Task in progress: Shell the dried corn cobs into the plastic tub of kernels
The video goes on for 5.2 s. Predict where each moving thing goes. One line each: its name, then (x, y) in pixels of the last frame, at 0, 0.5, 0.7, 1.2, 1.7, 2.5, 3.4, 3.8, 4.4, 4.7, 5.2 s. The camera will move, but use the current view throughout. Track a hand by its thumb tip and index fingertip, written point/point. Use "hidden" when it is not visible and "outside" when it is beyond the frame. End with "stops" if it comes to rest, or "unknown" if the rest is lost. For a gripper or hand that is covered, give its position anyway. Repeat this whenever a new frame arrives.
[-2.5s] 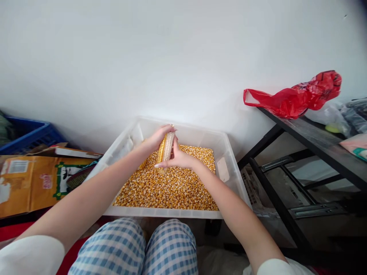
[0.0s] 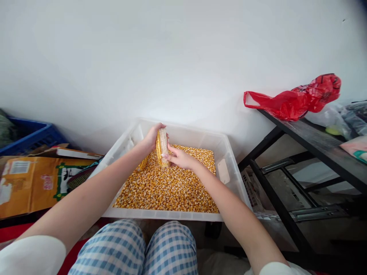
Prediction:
partly shelled corn cob: (162, 147) (163, 148) (164, 149) (164, 147) (165, 147) (168, 146) (185, 148) (202, 133) (197, 135) (195, 136) (198, 133)
left hand: (165, 126)/(167, 130) (169, 129)/(167, 131) (168, 128)/(168, 132) (168, 128)/(168, 131) (168, 126)/(168, 129) (171, 128)/(171, 129) (183, 128)/(183, 132) (196, 148)/(198, 139) (198, 151)/(197, 148) (193, 150)/(195, 147) (199, 152)/(196, 150)
right hand: (163, 156)/(164, 142) (158, 166)/(162, 147) (161, 159)/(162, 146) (161, 161)/(162, 145) (164, 156)/(163, 146) (165, 155)/(166, 151) (185, 157)/(180, 149) (200, 134)/(197, 135) (192, 140)/(190, 140) (194, 138)/(191, 138) (193, 137)/(191, 139)

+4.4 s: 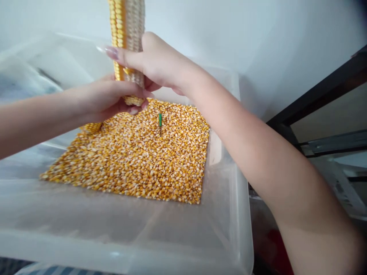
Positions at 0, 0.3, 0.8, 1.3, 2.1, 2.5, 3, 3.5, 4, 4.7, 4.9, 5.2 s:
partly shelled corn cob: (128, 44) (124, 46) (138, 42) (129, 43) (130, 70) (134, 78) (136, 78) (122, 65) (124, 65) (128, 73) (142, 81) (151, 97)
left hand: (150, 98)/(152, 92) (138, 95)/(143, 89) (153, 101)/(152, 97) (138, 93)/(144, 92) (128, 110)/(139, 94) (121, 120)/(143, 105) (124, 116)/(141, 97) (108, 110)/(135, 90) (111, 109)/(137, 88) (112, 113)/(137, 98) (129, 120)/(142, 102) (140, 133)/(144, 116)
right hand: (103, 52)/(115, 62) (104, 43)/(120, 58) (105, 40)/(127, 65) (112, 39)/(126, 62) (127, 63)/(131, 85) (136, 78)/(137, 94) (134, 59)/(134, 87) (126, 52)/(129, 81) (128, 46)/(135, 70) (151, 44)/(138, 80) (161, 38)/(153, 76) (174, 55)/(168, 85)

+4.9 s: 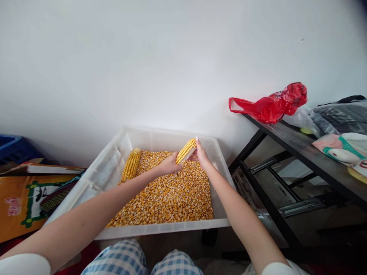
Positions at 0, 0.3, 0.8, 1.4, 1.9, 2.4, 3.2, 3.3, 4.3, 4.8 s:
partly shelled corn cob: (186, 151) (189, 157) (189, 156) (189, 156) (189, 152) (169, 152) (171, 156) (173, 154) (169, 156) (170, 156)
left hand: (182, 169)/(183, 159) (187, 174)/(185, 166) (189, 176)/(188, 167) (192, 169)/(187, 163) (188, 162)/(184, 156) (160, 133)/(166, 139) (164, 136)/(172, 142) (163, 135)/(173, 139) (172, 138)/(171, 141) (169, 136)/(171, 138)
right hand: (198, 140)/(189, 148) (200, 143)/(193, 149) (199, 142)/(194, 151) (202, 142)/(193, 149) (201, 141)/(196, 146) (172, 169)/(170, 160) (166, 174)/(166, 168) (168, 173)/(167, 164) (162, 178)/(164, 170) (165, 173)/(167, 165)

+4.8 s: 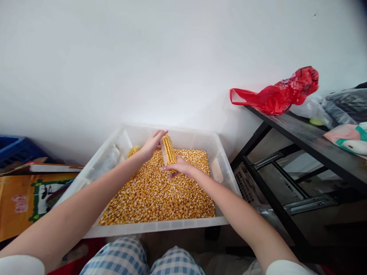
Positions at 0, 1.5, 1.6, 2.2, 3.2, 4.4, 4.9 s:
left hand: (166, 131)/(169, 133) (169, 134)/(170, 133) (170, 135)/(170, 133) (173, 138)/(172, 134) (168, 134)/(172, 132) (172, 140)/(172, 135) (174, 140)/(172, 134)
right hand: (163, 170)/(166, 162) (173, 167)/(171, 160) (173, 167)/(171, 160) (174, 168)/(171, 160) stops

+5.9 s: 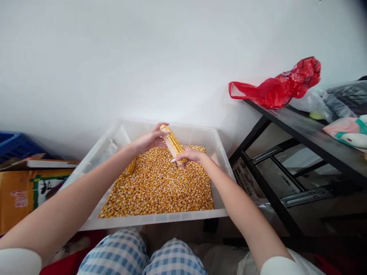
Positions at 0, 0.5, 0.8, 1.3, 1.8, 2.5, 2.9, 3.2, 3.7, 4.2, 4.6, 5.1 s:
left hand: (169, 133)/(170, 127) (172, 137)/(169, 129) (169, 136)/(169, 127) (173, 137)/(169, 130) (174, 137)/(169, 129) (172, 133)/(169, 123) (175, 136)/(172, 131) (174, 137)/(173, 127) (176, 140)/(173, 130) (178, 143)/(174, 128) (175, 146)/(178, 127) (178, 146)/(181, 135)

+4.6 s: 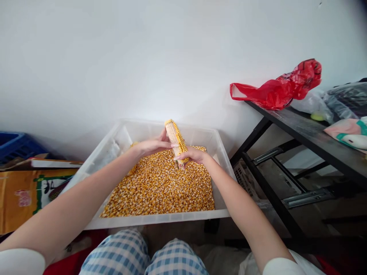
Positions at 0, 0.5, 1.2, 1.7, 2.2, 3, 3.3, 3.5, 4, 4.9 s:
partly shelled corn cob: (176, 142) (176, 139) (178, 141) (175, 136) (176, 138) (176, 138) (181, 134) (186, 134) (191, 142) (192, 143)
left hand: (176, 147)/(179, 128) (180, 147)/(182, 135) (179, 146)/(183, 135) (177, 150)/(184, 134) (179, 145)/(183, 136) (178, 150)/(183, 137) (181, 141)/(185, 136) (181, 139)/(186, 139) (187, 151)/(186, 144) (191, 153)/(190, 154)
right hand: (177, 160)/(174, 157) (174, 159)/(172, 149) (177, 155)/(172, 151) (172, 160)/(168, 150) (183, 137)/(171, 145) (182, 136)/(170, 144) (187, 134)/(175, 138) (188, 133)/(182, 137) (196, 132)/(194, 135) (197, 134)/(196, 137)

